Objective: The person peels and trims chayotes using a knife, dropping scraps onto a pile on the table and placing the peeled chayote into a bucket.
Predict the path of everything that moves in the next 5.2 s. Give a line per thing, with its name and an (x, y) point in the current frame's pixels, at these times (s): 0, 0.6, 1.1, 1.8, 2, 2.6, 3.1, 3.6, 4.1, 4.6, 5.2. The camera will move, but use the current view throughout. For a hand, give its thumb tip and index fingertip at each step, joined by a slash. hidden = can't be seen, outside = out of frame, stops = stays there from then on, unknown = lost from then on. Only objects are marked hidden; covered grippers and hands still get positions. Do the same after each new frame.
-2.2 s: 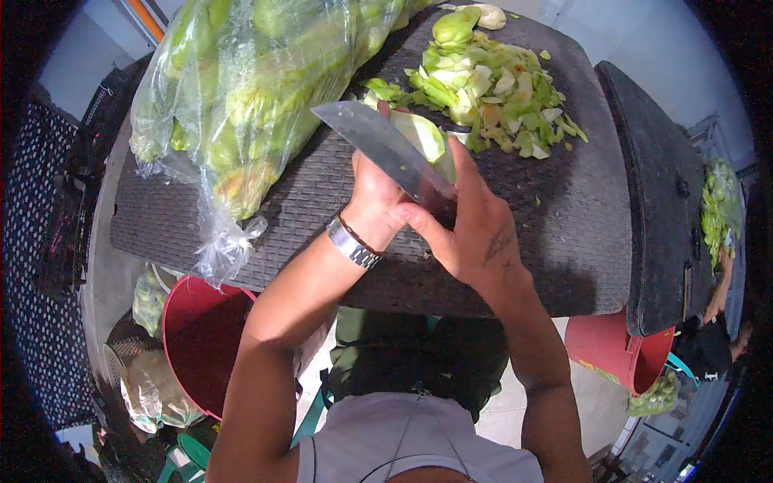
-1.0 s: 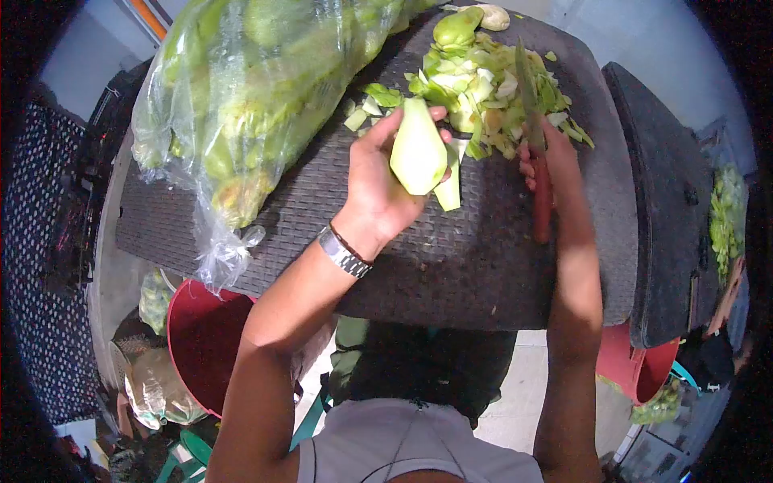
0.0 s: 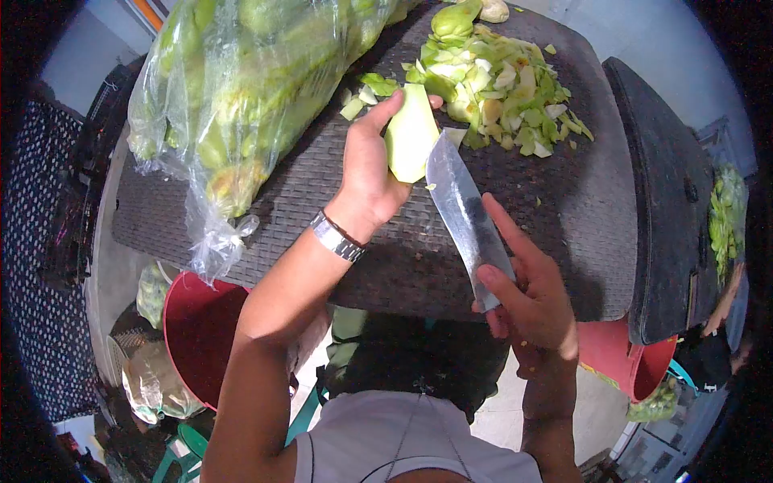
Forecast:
large knife with red wooden handle: (479, 248) (477, 246) (478, 240) (471, 238) (471, 238) (495, 239) (440, 240) (434, 239) (430, 233) (423, 224) (444, 227)
peeled chayote half: (411, 136) (419, 139) (415, 134) (423, 142) (429, 146) (404, 128) (397, 129) (396, 131) (396, 135) (399, 138) (412, 137)
left hand: (398, 94)/(436, 101) (405, 98)/(448, 109) (393, 91)/(438, 98) (410, 97)/(456, 112) (417, 101)/(462, 118) (388, 83)/(428, 91) (357, 90)/(401, 94) (355, 86)/(395, 96) (355, 92)/(395, 96) (347, 103)/(398, 99) (376, 90)/(415, 102)
right hand: (485, 279)/(490, 208) (485, 273)/(486, 209) (482, 269)/(493, 205) (480, 267)/(484, 200) (482, 269)/(482, 205) (505, 268)/(511, 206) (471, 298)/(447, 228) (465, 298)/(441, 226) (458, 299)/(438, 224) (446, 292)/(433, 211) (456, 278)/(451, 204)

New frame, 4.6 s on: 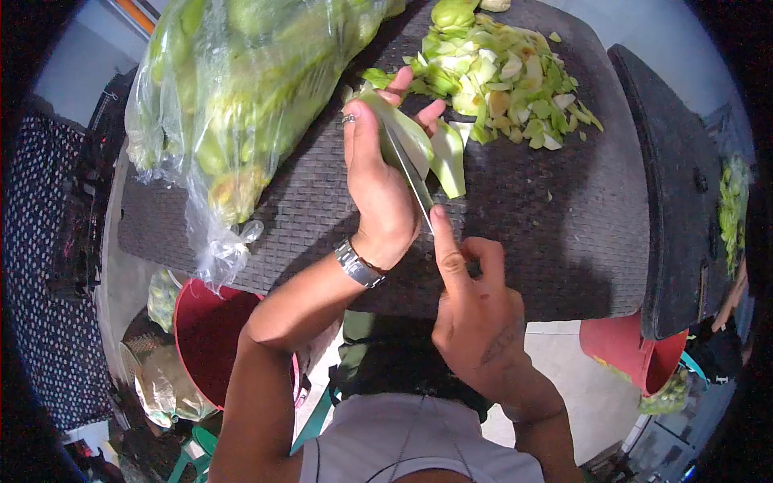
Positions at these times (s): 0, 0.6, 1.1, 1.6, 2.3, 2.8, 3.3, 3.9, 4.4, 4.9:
large knife with red wooden handle: (431, 226) (453, 230) (492, 225) (546, 126) (537, 133) (528, 147) (540, 139) (533, 146) (534, 184) (531, 249)
peeled chayote half: (402, 136) (416, 136) (415, 139) (450, 118) (466, 115) (451, 110) (448, 120) (480, 136) (447, 129) (460, 129)
left hand: (345, 103)/(399, 95) (375, 88)/(418, 98) (380, 94)/(417, 103) (445, 129)/(457, 86) (484, 137)/(481, 97) (461, 113)/(468, 91) (437, 88)/(457, 91) (467, 93)/(492, 108) (427, 91)/(469, 87) (449, 87)/(489, 88)
right hand: (457, 296)/(442, 213) (466, 282)/(459, 205) (490, 263)/(497, 197) (539, 127)/(544, 86) (533, 138)/(540, 97) (527, 153)/(522, 126) (519, 153)/(522, 136) (507, 157)/(527, 133) (529, 197)/(538, 129) (527, 283)/(539, 204)

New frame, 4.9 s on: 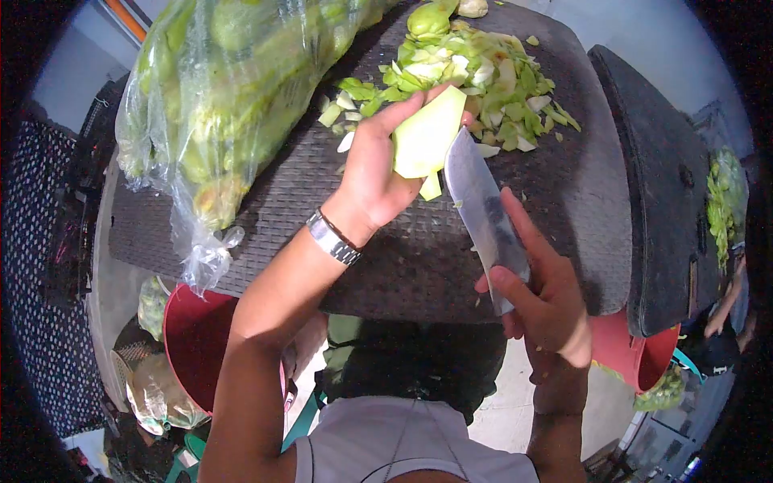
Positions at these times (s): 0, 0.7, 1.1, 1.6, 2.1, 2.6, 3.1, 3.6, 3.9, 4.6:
large knife with red wooden handle: (499, 248) (479, 252) (480, 250) (476, 251) (470, 244) (467, 240) (476, 240) (467, 239) stops
left hand: (414, 93)/(455, 92) (423, 97)/(451, 90) (426, 97)/(452, 86) (420, 97)/(446, 85) (421, 99)/(447, 87) (426, 103)/(454, 97) (428, 98)/(455, 89) (426, 105)/(455, 108) (424, 103)/(461, 109) (388, 97)/(427, 90)
right hand: (495, 281)/(507, 204) (483, 279)/(491, 208) (484, 284)/(493, 212) (483, 281)/(492, 211) (476, 278)/(485, 207) (471, 272)/(479, 204) (476, 267)/(489, 203) (465, 268)/(479, 201) (466, 266)/(477, 202) (475, 266)/(493, 200)

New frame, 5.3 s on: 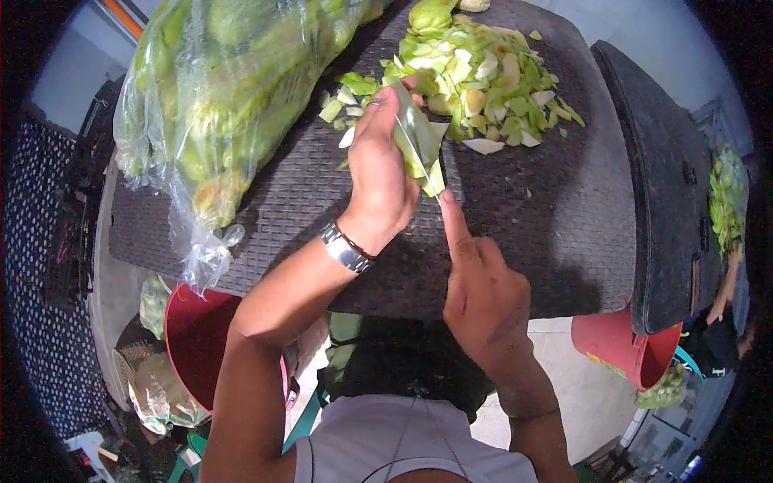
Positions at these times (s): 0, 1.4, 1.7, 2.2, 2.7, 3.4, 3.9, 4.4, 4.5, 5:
large knife with red wooden handle: (442, 208) (432, 226) (430, 225) (432, 222) (432, 215) (430, 215) (443, 214) (539, 180) (545, 138) (539, 138)
peeled chayote half: (414, 130) (412, 131) (411, 131) (413, 131) (413, 131) (409, 134) (419, 132) (416, 142) (417, 134) (438, 146)
left hand: (381, 90)/(411, 83) (376, 86)/(419, 84) (370, 84)/(416, 85) (374, 87)/(417, 87) (371, 90)/(415, 89) (354, 92)/(411, 97) (376, 86)/(422, 89) (410, 100)/(437, 108) (410, 107)/(428, 107) (454, 135)/(468, 121)
right hand: (461, 264)/(451, 196) (465, 298)/(441, 229) (458, 303)/(431, 232) (459, 296)/(435, 228) (456, 290)/(434, 219) (449, 281)/(437, 208) (454, 278)/(455, 200) (537, 199)/(549, 146) (546, 138)/(557, 92) (529, 122)/(531, 103)

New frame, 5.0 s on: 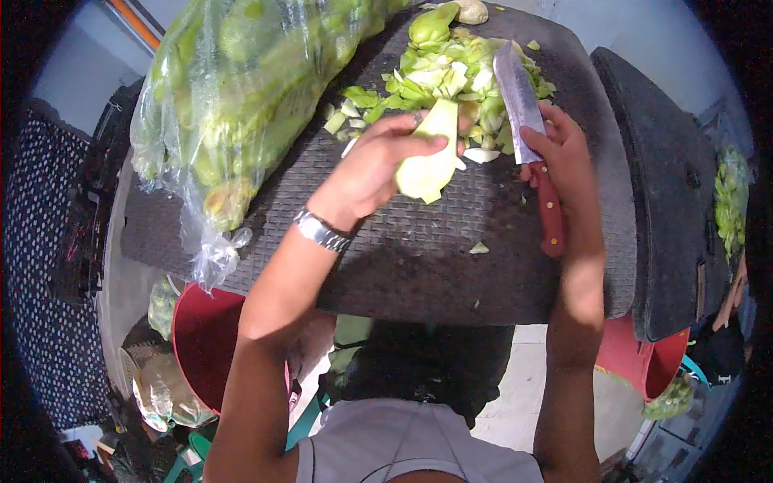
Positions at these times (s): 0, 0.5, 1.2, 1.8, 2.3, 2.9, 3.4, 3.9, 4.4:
large knife with red wooden handle: (531, 145) (524, 149) (520, 156) (540, 127) (465, 130) (468, 122) (432, 157) (495, 126) (497, 133)
peeled chayote half: (429, 155) (197, 323) hidden hidden hidden hidden hidden hidden hidden
peeled chayote half: (428, 187) (428, 187) (427, 178) (384, 170) (453, 103) (441, 140) (437, 125) (418, 128) (419, 140)
left hand: (442, 143)/(459, 130) (198, 311)/(202, 311) (406, 173)/(443, 162) (397, 183)/(393, 154) (424, 108)/(434, 97) (435, 125)/(448, 121) (413, 118)/(419, 108) (401, 110)/(413, 98) (407, 108)/(436, 123)
right hand: (521, 130)/(524, 111) (512, 135)/(517, 114) (506, 142)/(509, 120) (526, 132)/(511, 138) (457, 168)/(504, 94) (465, 161)/(489, 128) (442, 201)/(470, 119) (500, 135)/(501, 123) (512, 136)/(522, 114)

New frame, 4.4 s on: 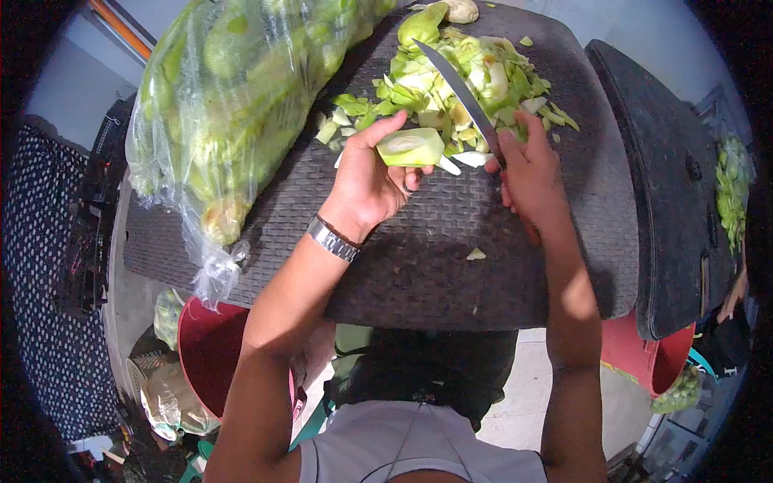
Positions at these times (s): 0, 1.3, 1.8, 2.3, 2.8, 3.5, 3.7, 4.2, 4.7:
large knife with red wooden handle: (489, 135) (482, 231) (463, 258) (460, 258) (467, 261) (480, 265) (486, 270) (431, 249) (417, 245)
peeled chayote half: (409, 147) (395, 139) (400, 145) (409, 154) (418, 168) (419, 174) (415, 179) (386, 132) (380, 134)
left hand: (395, 116)/(425, 129) (360, 102)/(415, 101) (380, 104)/(434, 106) (398, 112)/(452, 128) (416, 120)/(467, 149) (422, 130)/(463, 159) (422, 134)/(462, 170) (347, 103)/(389, 104) (341, 105)/(381, 101)
right hand: (505, 138)/(514, 114) (481, 264)/(492, 202) (464, 295)/(473, 228) (465, 289)/(472, 228) (477, 292)/(477, 230) (489, 298)/(488, 235) (501, 308)/(492, 241) (435, 299)/(436, 248) (418, 295)/(420, 247)

